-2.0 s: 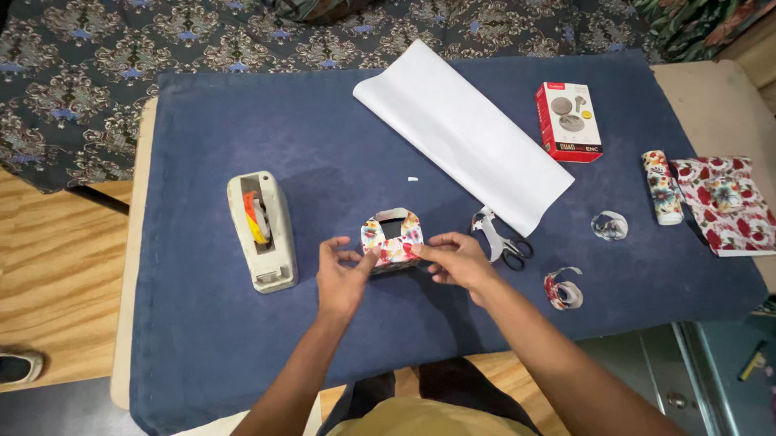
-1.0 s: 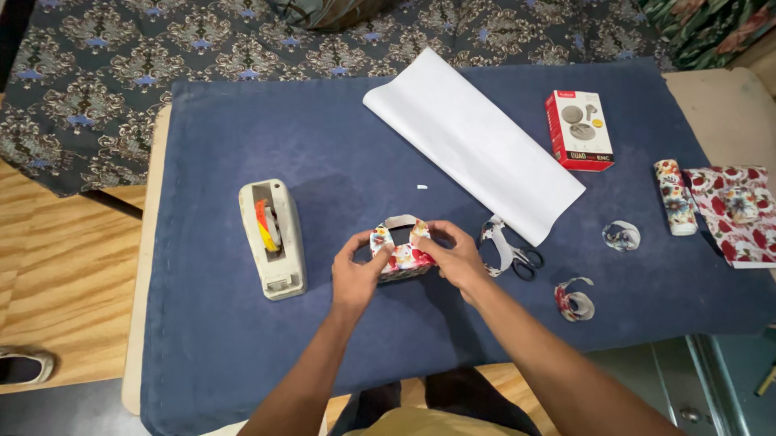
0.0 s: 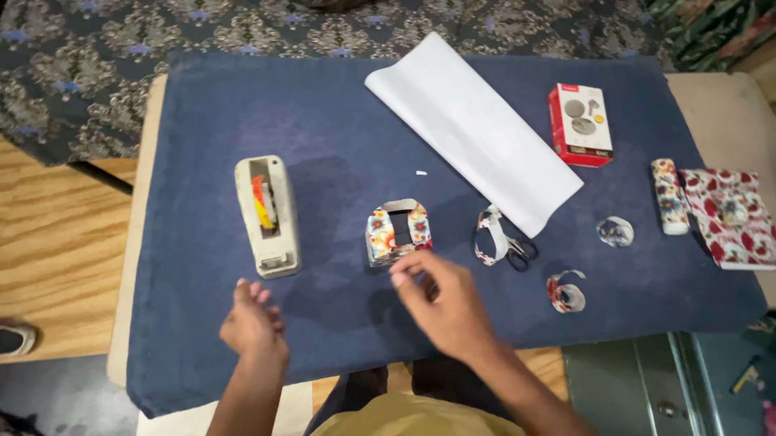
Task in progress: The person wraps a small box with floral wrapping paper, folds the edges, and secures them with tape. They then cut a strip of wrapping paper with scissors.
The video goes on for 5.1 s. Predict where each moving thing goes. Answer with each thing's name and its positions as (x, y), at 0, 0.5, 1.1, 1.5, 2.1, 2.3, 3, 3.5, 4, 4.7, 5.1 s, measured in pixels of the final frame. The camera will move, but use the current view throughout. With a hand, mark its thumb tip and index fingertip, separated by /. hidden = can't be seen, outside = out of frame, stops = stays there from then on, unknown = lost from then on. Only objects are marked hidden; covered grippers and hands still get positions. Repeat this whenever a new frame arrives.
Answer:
black-handled scissors: (513, 247) (513, 247) (513, 247) (513, 247) (511, 247) (512, 247) (325, 270) (287, 272) (287, 271) (481, 224) (488, 237)
piece of clear tape: hidden hidden hidden hidden hidden hidden hidden hidden hidden (314, 215) (375, 199)
left hand: (244, 281)/(260, 288) (265, 274)/(271, 277) (269, 284)/(277, 282) (259, 279)/(264, 277) (263, 276)/(264, 269) (260, 283)/(265, 283) (261, 294)/(267, 290) (259, 293)/(265, 289) (258, 297)/(265, 294) (309, 214)/(314, 216) (371, 200)/(374, 207)
right hand: (399, 279)/(396, 273) (433, 316)/(432, 310) (524, 271)/(523, 269) (537, 259)/(540, 247) (503, 269)/(506, 242) (511, 262)/(511, 244) (317, 280)/(330, 273) (287, 278)/(310, 279) (295, 282)/(300, 277) (488, 238)/(494, 232) (499, 244)/(492, 235)

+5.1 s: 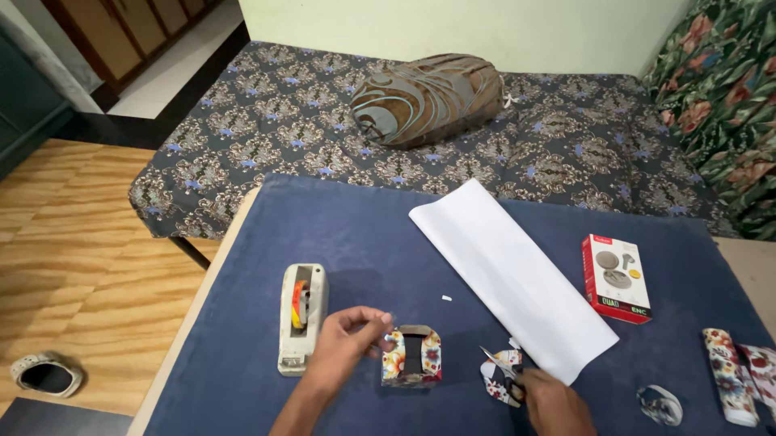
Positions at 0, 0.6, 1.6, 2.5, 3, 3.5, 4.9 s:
black-handled scissors: (508, 374) (515, 377) (515, 377) (515, 377) (515, 377) (512, 376) (338, 370)
piece of clear tape: (389, 319) (428, 370) (423, 353) hidden hidden hidden hidden
left hand: (384, 320)/(388, 326) (420, 370)/(421, 371) (416, 350)/(388, 354) (402, 349)/(391, 354) (404, 355)/(380, 369) (294, 383)/(303, 394) (283, 377)/(290, 376)
right hand: (522, 385)/(515, 373) (438, 372)/(429, 371) (431, 354)/(434, 364) (423, 357)/(454, 361) (432, 360)/(457, 362) (519, 392)/(515, 375) (344, 357)/(344, 374)

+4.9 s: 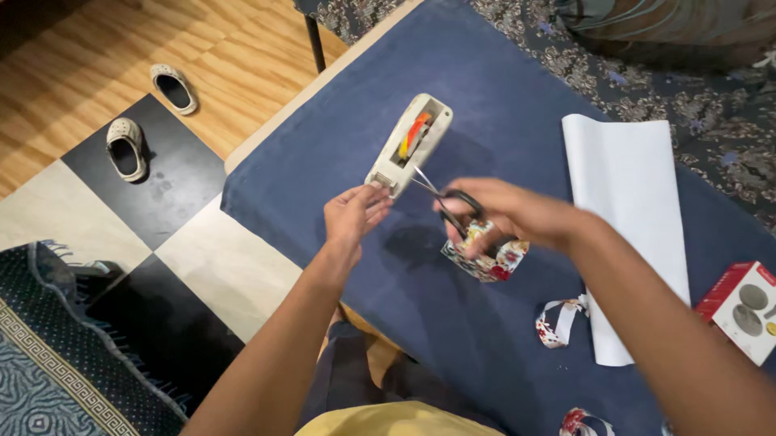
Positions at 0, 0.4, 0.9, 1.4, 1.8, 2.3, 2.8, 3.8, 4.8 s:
black-handled scissors: (445, 201) (406, 191) (399, 188) (548, 205) (587, 335) (596, 334) stops
piece of clear tape: hidden hidden (369, 186) (415, 175) (551, 196) (572, 285) (539, 276) (493, 237) hidden
left hand: (374, 184)/(379, 188) (367, 185)/(373, 191) (366, 184)/(372, 188) (412, 171)/(415, 179) (553, 191)/(544, 199) (572, 281)/(559, 286) (537, 263)/(529, 268) (494, 234)/(461, 230) (493, 234)/(457, 234)
right hand: (457, 193)/(441, 211) (406, 186)/(410, 205) (401, 194)/(403, 201) (557, 220)/(553, 205) (584, 347)/(592, 343) (613, 319)/(592, 308) (547, 285)/(537, 280) (504, 238)/(502, 245) (531, 247)/(531, 267)

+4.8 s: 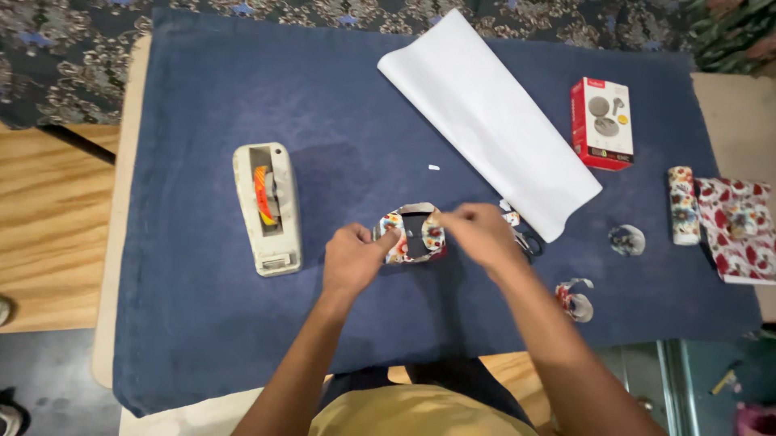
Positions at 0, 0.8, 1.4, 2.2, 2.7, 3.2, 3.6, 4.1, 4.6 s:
black-handled scissors: (525, 242) (518, 242) (517, 227) (462, 211) (324, 276) (306, 271) (298, 278) (330, 331) (375, 296)
piece of clear tape: hidden hidden hidden hidden hidden (268, 281) (267, 293) (256, 304) (392, 269)
left hand: (397, 231)/(368, 255) (313, 269)/(311, 280) (275, 242)/(257, 242) (279, 277)/(283, 275) (272, 284)/(274, 284) (266, 287)/(269, 284) (263, 294)/(259, 295) (239, 309)/(231, 298) (360, 253)/(358, 249)
right hand: (434, 218)/(446, 232) (524, 254)/(525, 237) (525, 245)/(520, 230) (482, 227)/(450, 210) (328, 282)/(332, 279) (301, 264)/(308, 274) (306, 281)/(303, 282) (327, 318)/(317, 322) (406, 257)/(393, 258)

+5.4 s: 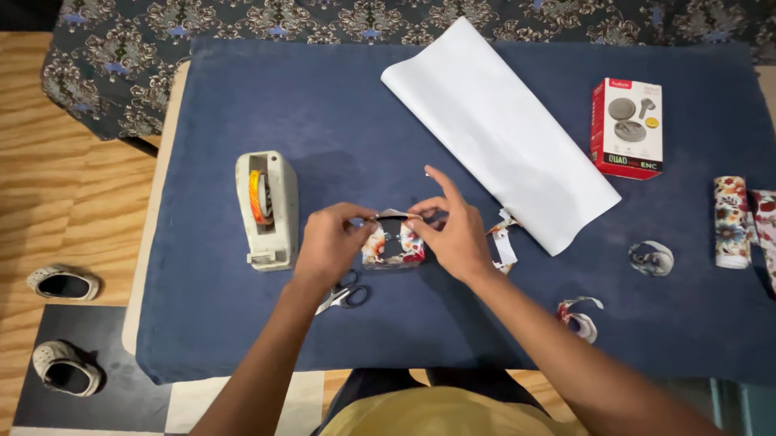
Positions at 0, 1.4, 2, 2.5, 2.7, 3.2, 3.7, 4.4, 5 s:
small box in floral wrapping paper: (393, 240) (397, 242) (399, 244) (399, 247) (396, 244) (399, 246) (395, 247) (407, 248) (406, 248)
left hand: (373, 227)/(369, 212) (337, 265)/(369, 237) (338, 267)/(369, 239) (327, 274)/(367, 239) (331, 267)/(344, 231) (355, 223)/(357, 228) (354, 225)/(353, 229) (387, 235)/(401, 224) (396, 230)/(412, 226)
right hand: (410, 222)/(427, 170) (428, 248)/(406, 198) (404, 237)/(440, 178) (363, 222)/(395, 155) (356, 227)/(378, 158) (357, 231)/(372, 165) (363, 248)/(382, 172) (417, 231)/(454, 193) (426, 236)/(453, 209)

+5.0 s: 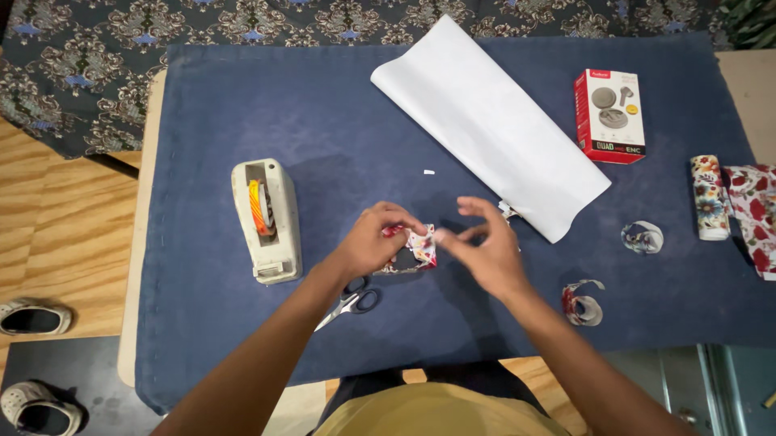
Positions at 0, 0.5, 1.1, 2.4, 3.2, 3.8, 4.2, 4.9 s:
black-handled scissors: (350, 302) (350, 302) (350, 302) (350, 302) (335, 317) (288, 280) (275, 269) (285, 268)
left hand: (406, 232)/(422, 227) (408, 235)/(417, 226) (408, 238)/(418, 228) (277, 276)/(294, 277) (252, 280)/(259, 283) (251, 284)/(260, 286) (250, 285)/(259, 288) (244, 295)/(252, 297)
right hand: (439, 235)/(462, 208) (433, 234)/(430, 238) (423, 240)/(431, 236) (470, 278)/(475, 281) (361, 325)/(341, 304) (281, 300)/(301, 288) (254, 269)/(284, 275) (282, 278)/(293, 277)

